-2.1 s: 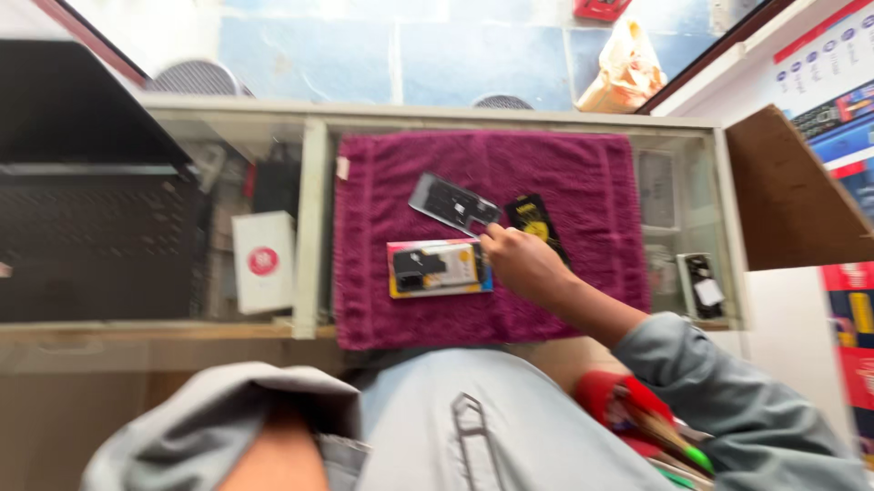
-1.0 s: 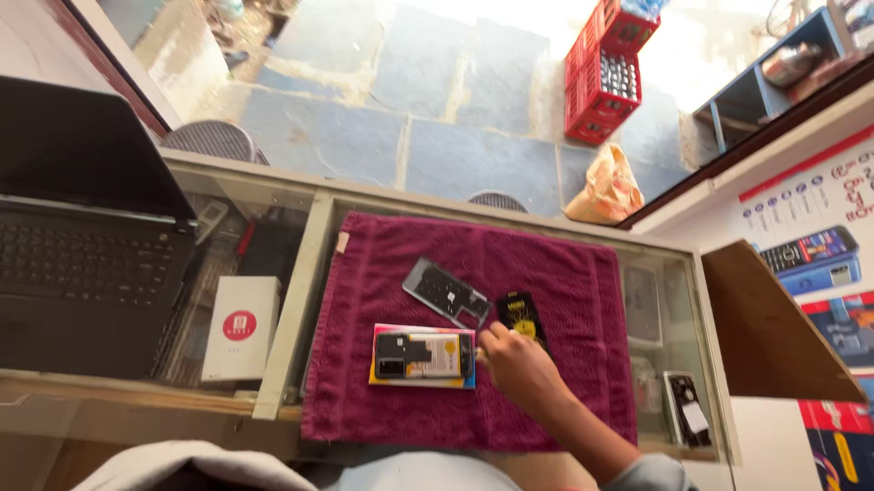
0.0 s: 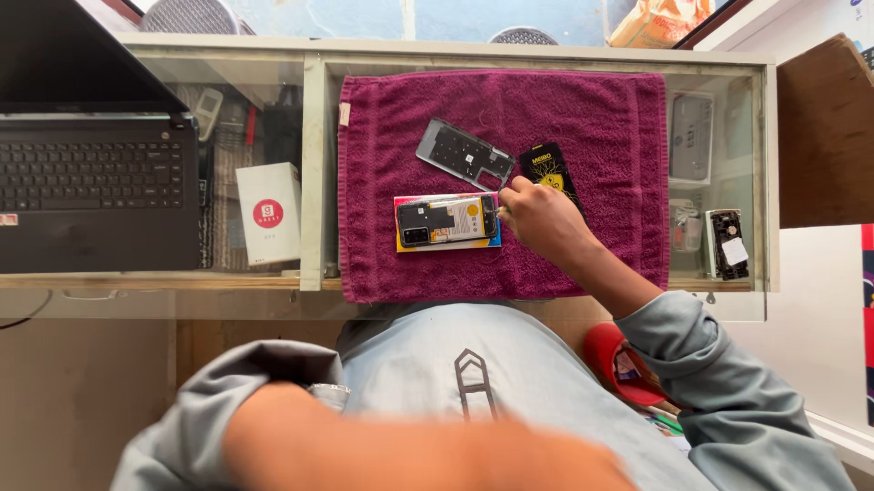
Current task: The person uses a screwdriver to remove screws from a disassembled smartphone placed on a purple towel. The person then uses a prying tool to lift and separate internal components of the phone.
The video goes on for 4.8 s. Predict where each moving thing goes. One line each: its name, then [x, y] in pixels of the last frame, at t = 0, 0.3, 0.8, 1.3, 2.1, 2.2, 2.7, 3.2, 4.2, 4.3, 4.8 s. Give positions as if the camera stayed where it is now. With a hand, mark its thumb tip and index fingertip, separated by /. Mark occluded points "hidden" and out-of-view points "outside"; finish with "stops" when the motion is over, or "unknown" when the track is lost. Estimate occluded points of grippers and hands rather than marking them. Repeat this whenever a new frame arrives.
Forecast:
green and yellow precision screwdriver: [503, 210] hidden hidden hidden hidden hidden [528, 202] [549, 204] [539, 216] [539, 217] [547, 224]
right hand: [500, 213]/[509, 205] [506, 211]/[501, 208] [502, 216]/[495, 198] [504, 213]/[495, 191] [502, 214]/[502, 196] [503, 211]/[506, 200] [516, 210]/[524, 199] [540, 205]/[548, 199] [533, 215]/[539, 211] [534, 216]/[540, 213] [544, 219]/[548, 221]

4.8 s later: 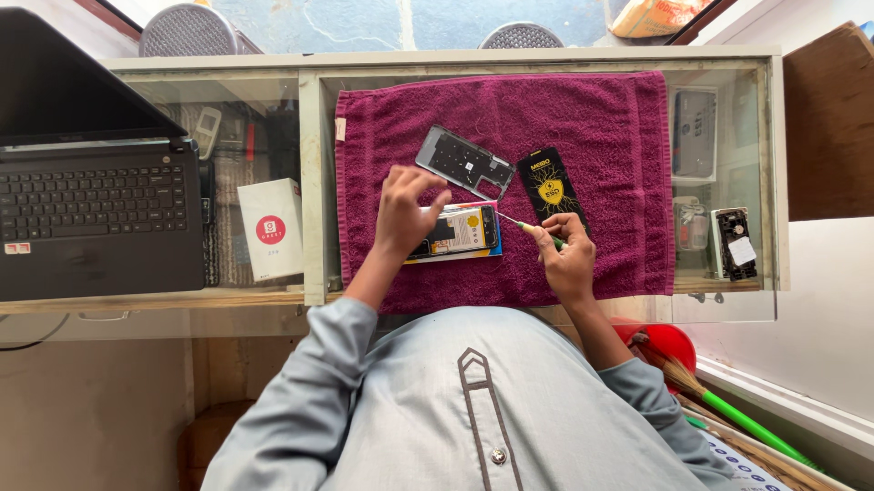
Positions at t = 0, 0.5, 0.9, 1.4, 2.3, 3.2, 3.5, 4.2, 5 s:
green and yellow precision screwdriver: [538, 232] [526, 243] [521, 240] [499, 237] [482, 221] [482, 223] [485, 226] [499, 221] [522, 215]
left hand: [449, 197]/[441, 187] [437, 264]/[415, 202] [436, 262]/[415, 205] [436, 262]/[416, 207] [436, 263]/[414, 207] [435, 263]/[414, 207] [435, 263]/[414, 208] [436, 263]/[414, 207] [480, 211]/[479, 205]
right hand: [535, 227]/[539, 228] [527, 242]/[529, 232] [516, 240]/[521, 231] [491, 237]/[500, 229] [486, 226]/[492, 210] [490, 227]/[491, 213] [486, 236]/[484, 211] [501, 225]/[500, 218] [516, 217]/[524, 210]

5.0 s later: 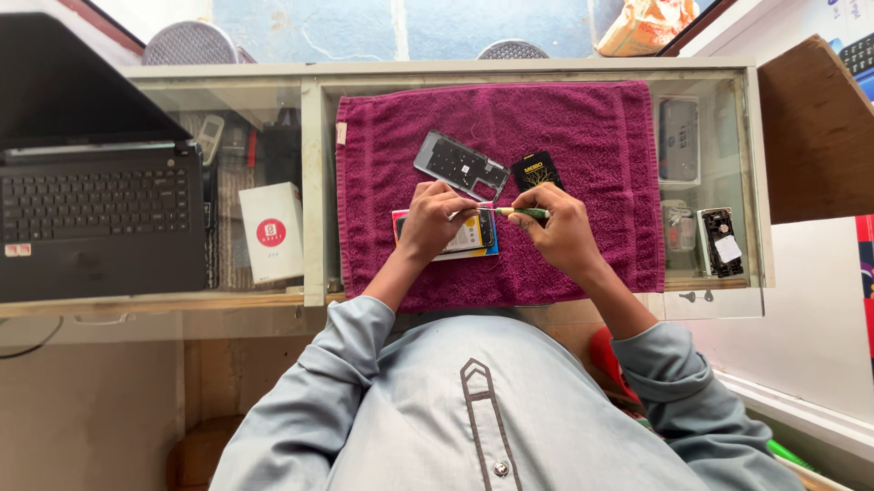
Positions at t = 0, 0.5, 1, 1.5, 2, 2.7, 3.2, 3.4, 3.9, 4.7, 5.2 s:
green and yellow precision screwdriver: [518, 211] [542, 231] [534, 232] [527, 235] [523, 231] [516, 229] [499, 219] [504, 221] stops
left hand: [476, 210]/[475, 205] [460, 176]/[456, 171] [429, 236]/[403, 194] [435, 265]/[411, 203] stops
right hand: [512, 214]/[519, 207] [539, 233]/[544, 228] [529, 233]/[535, 229] [524, 235]/[529, 231] [517, 233]/[523, 229] [511, 229]/[520, 222] [492, 225]/[507, 217] stops

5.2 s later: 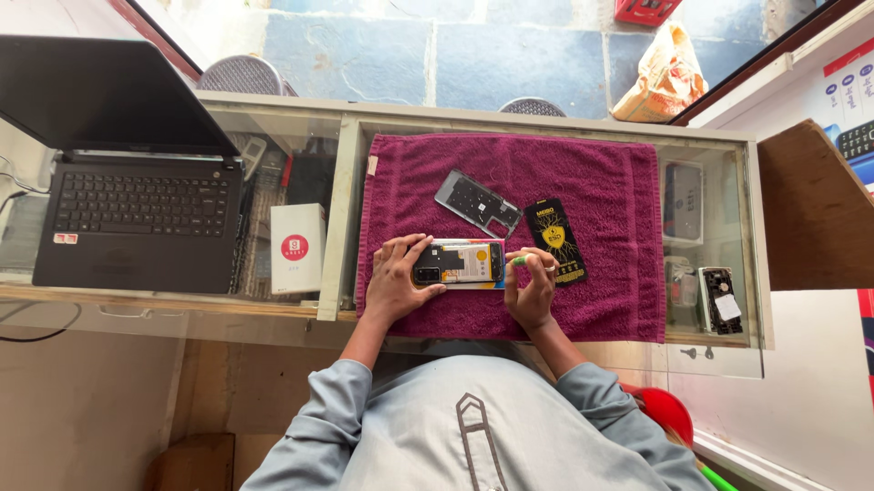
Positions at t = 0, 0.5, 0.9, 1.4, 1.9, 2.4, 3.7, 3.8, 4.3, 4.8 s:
green and yellow precision screwdriver: [516, 261] [518, 261] [511, 260] [513, 255] [522, 253] [511, 261] [502, 256] stops
right hand: [507, 262]/[528, 252] [508, 263]/[527, 253] [502, 261]/[517, 251] [506, 259]/[524, 246] [508, 259]/[527, 245] [505, 261]/[514, 252] [508, 260]/[499, 243] [507, 259]/[501, 243] [501, 263]/[508, 250] [504, 262]/[512, 252]

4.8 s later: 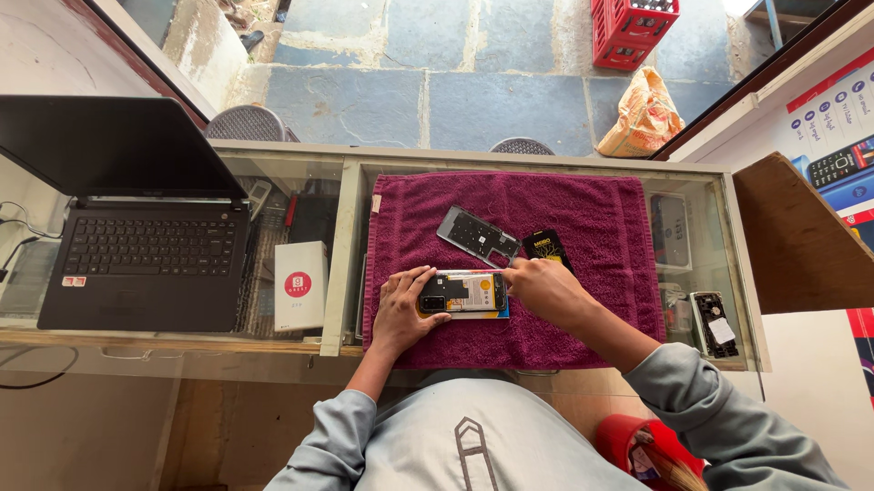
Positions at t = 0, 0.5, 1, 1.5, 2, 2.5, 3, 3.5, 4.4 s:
green and yellow precision screwdriver: [508, 285] [531, 271] [532, 274] [538, 314] [544, 312] [535, 267] [529, 268] [520, 266] [546, 309]
right hand: [507, 291]/[514, 281] [524, 279]/[528, 272] [531, 274]/[533, 269] [535, 312]/[538, 308] [541, 310]/[542, 306] [534, 267]/[534, 261] [526, 270]/[525, 258] [520, 278]/[505, 238] [539, 313]/[544, 303]

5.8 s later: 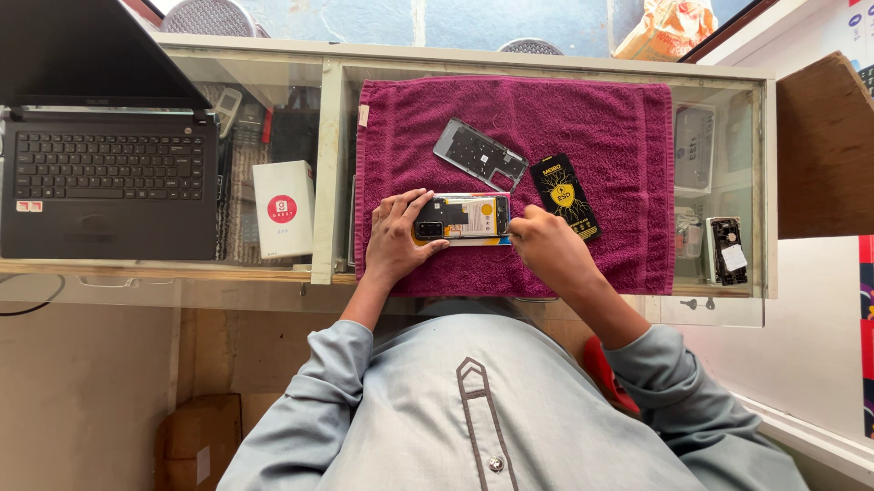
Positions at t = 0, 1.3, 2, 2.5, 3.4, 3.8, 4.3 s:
green and yellow precision screwdriver: [513, 237] [503, 229] [501, 229] [506, 233] [538, 217] [538, 195] [525, 193]
right hand: [510, 235]/[516, 234] [509, 230]/[498, 211] [506, 233]/[508, 217] [511, 235]/[515, 223] [533, 220]/[539, 213] [537, 198]/[538, 183] [529, 202]/[511, 165]

